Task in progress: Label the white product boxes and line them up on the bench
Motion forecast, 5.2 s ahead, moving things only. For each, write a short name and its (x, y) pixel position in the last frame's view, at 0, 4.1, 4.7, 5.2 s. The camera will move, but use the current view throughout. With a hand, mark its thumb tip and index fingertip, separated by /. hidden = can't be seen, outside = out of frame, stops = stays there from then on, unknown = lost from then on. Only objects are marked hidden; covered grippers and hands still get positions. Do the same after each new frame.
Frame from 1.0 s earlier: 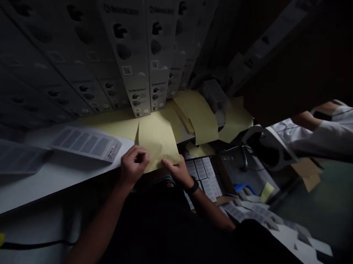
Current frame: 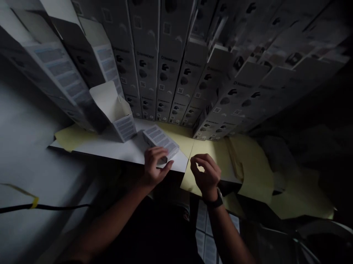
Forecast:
white product box with tuck flap: (120, 119) (148, 219) (164, 248) (162, 248)
left hand: (171, 161)/(169, 155) (140, 220)/(146, 198) (161, 227)/(166, 214) (161, 221)/(163, 213)
right hand: (192, 162)/(190, 163) (152, 226)/(157, 196) (167, 255)/(172, 222) (172, 230)/(167, 218)

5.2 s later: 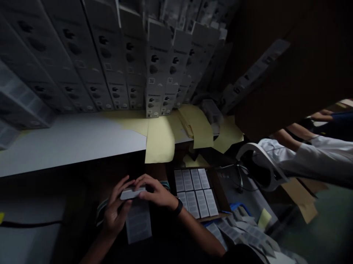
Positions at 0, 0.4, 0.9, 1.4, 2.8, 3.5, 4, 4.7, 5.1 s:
white product box with tuck flap: (137, 216) (133, 211) (131, 209) (88, 137) stops
left hand: (131, 198)/(133, 190) (124, 192)/(125, 190) (126, 199)/(124, 192) (64, 122)/(60, 120) (155, 150)/(153, 147) (154, 147)/(151, 148) (151, 149)/(151, 150) (145, 143)/(146, 147) (130, 157)/(133, 158)
right hand: (138, 195)/(135, 191) (133, 190)/(128, 186) (132, 196)/(124, 186) (169, 146)/(167, 147) (158, 151)/(157, 153) (157, 147)/(156, 149) (155, 146)/(154, 147) (155, 146)/(155, 146) (149, 171)/(146, 169)

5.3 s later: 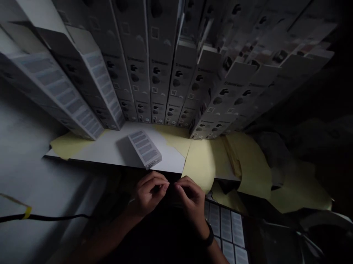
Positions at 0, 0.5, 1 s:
left hand: (167, 184)/(169, 186) (152, 163)/(146, 153) (153, 161)/(149, 155)
right hand: (175, 187)/(173, 188) (162, 161)/(158, 160) (157, 163)/(154, 162)

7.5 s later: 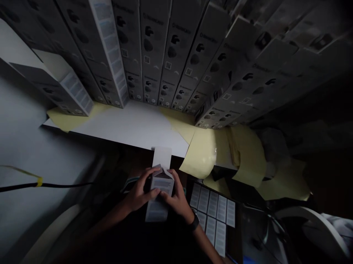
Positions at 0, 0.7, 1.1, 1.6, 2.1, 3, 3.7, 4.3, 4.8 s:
white product box with tuck flap: (160, 195) (161, 197) (160, 198) (157, 200) (158, 202) (155, 189) (139, 115) stops
left hand: (158, 189)/(158, 170) (161, 186)/(164, 177) (161, 184)/(164, 180) (155, 183)/(156, 176) (152, 185)/(158, 180) (151, 175)/(150, 169) (134, 111)/(118, 102) (219, 148)/(215, 146) (218, 145)/(214, 146)
right hand: (161, 193)/(166, 172) (172, 172)/(179, 153) (166, 176)/(164, 162) (164, 186)/(160, 176) (167, 184)/(157, 179) (187, 181)/(182, 174) (217, 157)/(213, 153) (220, 149)/(215, 151) (220, 146)/(217, 152)

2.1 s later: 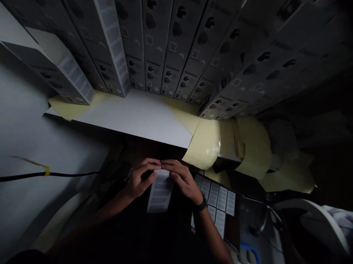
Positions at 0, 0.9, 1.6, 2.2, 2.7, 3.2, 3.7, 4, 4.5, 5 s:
white product box with tuck flap: (161, 190) (158, 177) (141, 104) stops
left hand: (155, 173)/(161, 169) (154, 164)/(153, 158) (136, 98)/(119, 89) (224, 139)/(220, 137) (222, 136)/(219, 137) (222, 137)/(217, 138) (220, 139)/(217, 139) (221, 136)/(217, 138) (220, 131)/(217, 133) (193, 142)/(192, 145)
right hand: (171, 173)/(160, 168) (190, 170)/(185, 163) (221, 148)/(217, 144) (225, 140)/(220, 142) (225, 136)/(221, 143) (227, 137)/(220, 144) (226, 136)/(217, 142) (226, 137)/(220, 144) (224, 137)/(221, 145) (197, 147)/(194, 147)

